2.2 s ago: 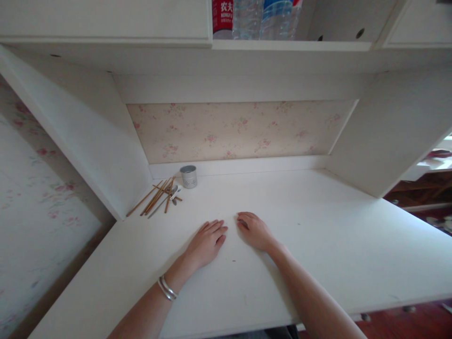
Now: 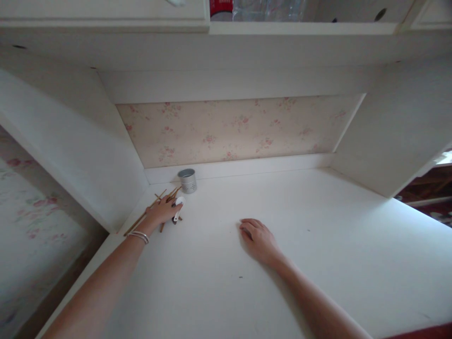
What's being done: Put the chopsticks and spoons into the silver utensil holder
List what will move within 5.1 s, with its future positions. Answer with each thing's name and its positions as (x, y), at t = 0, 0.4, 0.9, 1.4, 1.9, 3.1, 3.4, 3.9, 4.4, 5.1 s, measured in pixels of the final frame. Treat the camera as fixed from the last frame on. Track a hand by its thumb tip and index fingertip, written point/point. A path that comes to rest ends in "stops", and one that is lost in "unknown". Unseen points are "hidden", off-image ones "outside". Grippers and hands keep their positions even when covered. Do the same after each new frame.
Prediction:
silver utensil holder: (187, 181) (187, 181) (187, 181) (184, 180) (206, 193) (243, 231) stops
wooden chopstick: (141, 218) (142, 231) (140, 236) hidden hidden hidden hidden (158, 239) (207, 209) (243, 210)
wooden chopstick: hidden hidden (168, 247) (172, 292) (171, 297) (179, 272) stops
wooden chopstick: hidden hidden (175, 233) (182, 254) (182, 253) (183, 258) stops
short metal spoon: hidden hidden (176, 253) (185, 281) (185, 280) (184, 270) stops
white ceramic spoon: (178, 208) (189, 237) (186, 238) (198, 258) (204, 257) stops
left hand: (182, 205)/(177, 201) (191, 229)/(189, 222) (188, 233)/(188, 222) (198, 248)/(197, 234) (201, 251)/(199, 236) (174, 234)/(175, 231) (165, 240)/(165, 245) (168, 231)/(165, 239) (208, 188)/(207, 190) (239, 203)/(240, 205)
right hand: (244, 231)/(239, 229) (243, 232)/(238, 229) (219, 211)/(215, 205) (187, 187)/(188, 179) (213, 191)/(212, 190) (270, 230)/(269, 224) (266, 231)/(262, 231) (265, 233)/(260, 231) (255, 241)/(260, 218) (246, 247)/(249, 223)

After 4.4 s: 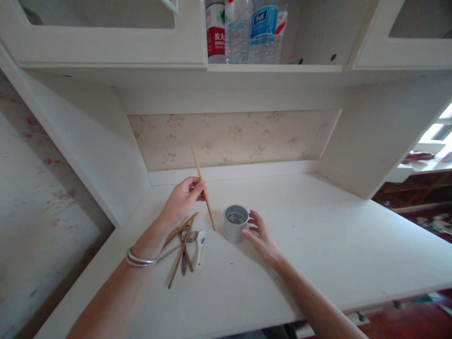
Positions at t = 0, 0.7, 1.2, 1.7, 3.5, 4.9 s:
silver utensil holder: (235, 223) (235, 223) (237, 223) (234, 223) hidden (239, 232)
wooden chopstick: (203, 188) (230, 197) (237, 205) stops
wooden chopstick: (161, 245) (161, 245) (161, 245) (161, 245) (228, 187) (239, 206)
left hand: (205, 182)/(204, 185) (231, 199)/(232, 201) (233, 206)/(229, 199) (242, 231)/(226, 206) unknown
right hand: (244, 230)/(249, 212) (236, 236)/(240, 217) (237, 237)/(240, 217) (235, 233)/(235, 226) (223, 199)/(231, 184) (241, 207)/(237, 208)

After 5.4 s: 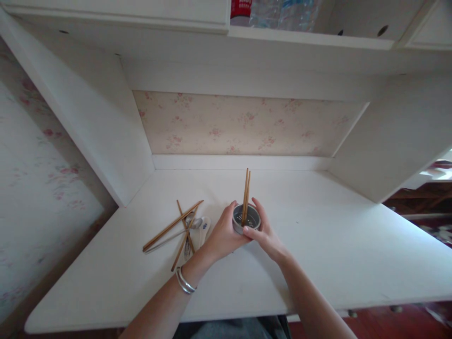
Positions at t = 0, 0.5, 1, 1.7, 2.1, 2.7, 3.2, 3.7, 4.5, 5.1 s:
wooden chopstick: (171, 225) (171, 225) (174, 222) (230, 177) (240, 195) stops
wooden chopstick: (174, 226) (174, 226) (174, 226) (174, 226) (174, 226) (174, 226) (174, 226) (174, 226) (157, 207) (267, 176)
left hand: (254, 238)/(237, 203) (186, 213)/(186, 212) (182, 219)/(178, 222) (234, 181)/(231, 179) (242, 196)/(242, 201) (241, 201)/(244, 204) (253, 233)/(239, 203) (250, 233)/(240, 206) (248, 235)/(235, 203) (253, 234)/(241, 205)
right hand: (245, 225)/(253, 198) (236, 233)/(253, 201) (235, 233)/(251, 203) (235, 234)/(252, 203) (235, 235)/(250, 204) (235, 235)/(251, 204) (247, 237)/(260, 203) (181, 217)/(181, 215) (174, 203)/(172, 201) (268, 172)/(264, 170)

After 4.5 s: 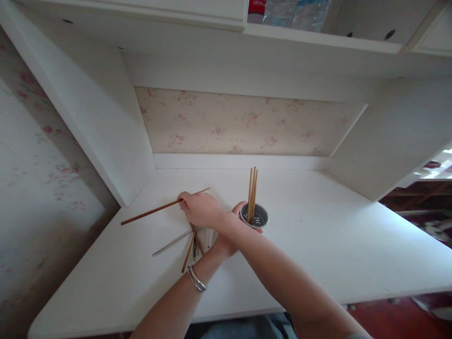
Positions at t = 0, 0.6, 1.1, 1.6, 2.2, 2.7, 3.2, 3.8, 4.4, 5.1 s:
wooden chopstick: (166, 206) (280, 175) (261, 192) (258, 195) stops
wooden chopstick: (190, 247) (190, 247) (190, 247) (190, 247) (190, 247) (190, 247) (190, 247) (190, 247) (200, 237) (201, 234)
left hand: (259, 233)/(244, 202) (264, 233)/(250, 204) (262, 232)/(248, 203) (263, 233)/(250, 204) (263, 233)/(250, 204) (263, 233)/(251, 203) (263, 239)/(245, 202) (203, 219)/(194, 228) (204, 221)/(196, 229) (208, 218)/(199, 227)
right hand: (183, 203)/(181, 200) (281, 171)/(276, 169) (261, 193)/(255, 195) (259, 197)/(252, 200) (261, 197)/(253, 201) (259, 198)/(252, 205) (259, 231)/(262, 199) (256, 234)/(262, 200) (251, 236)/(260, 203) (250, 235)/(259, 203)

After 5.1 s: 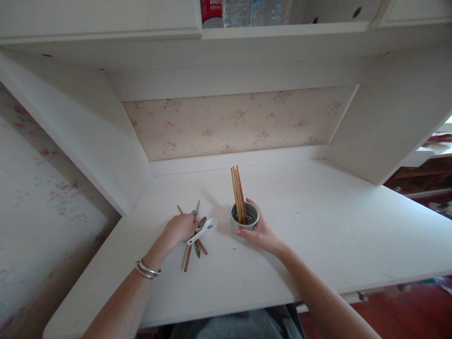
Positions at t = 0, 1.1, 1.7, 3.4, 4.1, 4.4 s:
silver utensil holder: (244, 220) hidden (244, 220) (239, 217) (241, 215) (233, 218)
wooden chopstick: (192, 235) (190, 182) (233, 192) (235, 192) (235, 192) hidden
wooden chopstick: (193, 231) (193, 231) (193, 231) (173, 208) (183, 200) (198, 166)
left hand: (200, 219)/(194, 228) (190, 178)/(189, 177) (234, 196)/(234, 196) (249, 224)/(233, 200) (249, 227)/(235, 201) (250, 224)/(240, 204)

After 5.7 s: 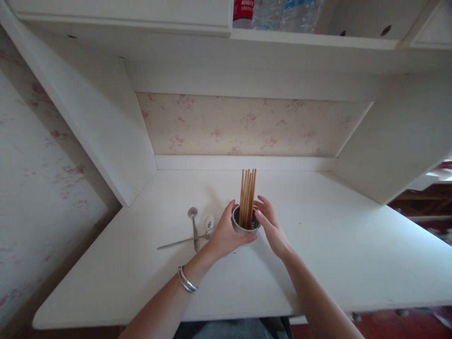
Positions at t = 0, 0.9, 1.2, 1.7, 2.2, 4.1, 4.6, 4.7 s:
silver utensil holder: (246, 222) (246, 225) (245, 225) (245, 225) (247, 225) (237, 225) (242, 223) (244, 222)
long thin metal spoon: (186, 241) (197, 236) (203, 211) (235, 195) (241, 204) hidden (238, 203) (238, 203)
short metal spoon: (195, 230) (195, 230) (195, 230) (195, 230) (195, 230) (231, 188) (257, 205) (257, 208)
left hand: (255, 237)/(234, 201) (202, 236)/(200, 240) (212, 208)/(207, 210) (239, 187)/(233, 188) (242, 210)/(235, 202) (252, 236)/(241, 211) unknown
right hand: (257, 211)/(257, 197) (242, 237)/(255, 203) (241, 238)/(253, 203) (241, 238)/(253, 204) (241, 238)/(253, 204) (233, 191)/(229, 199) (259, 208)/(255, 213) (257, 211)/(253, 210)

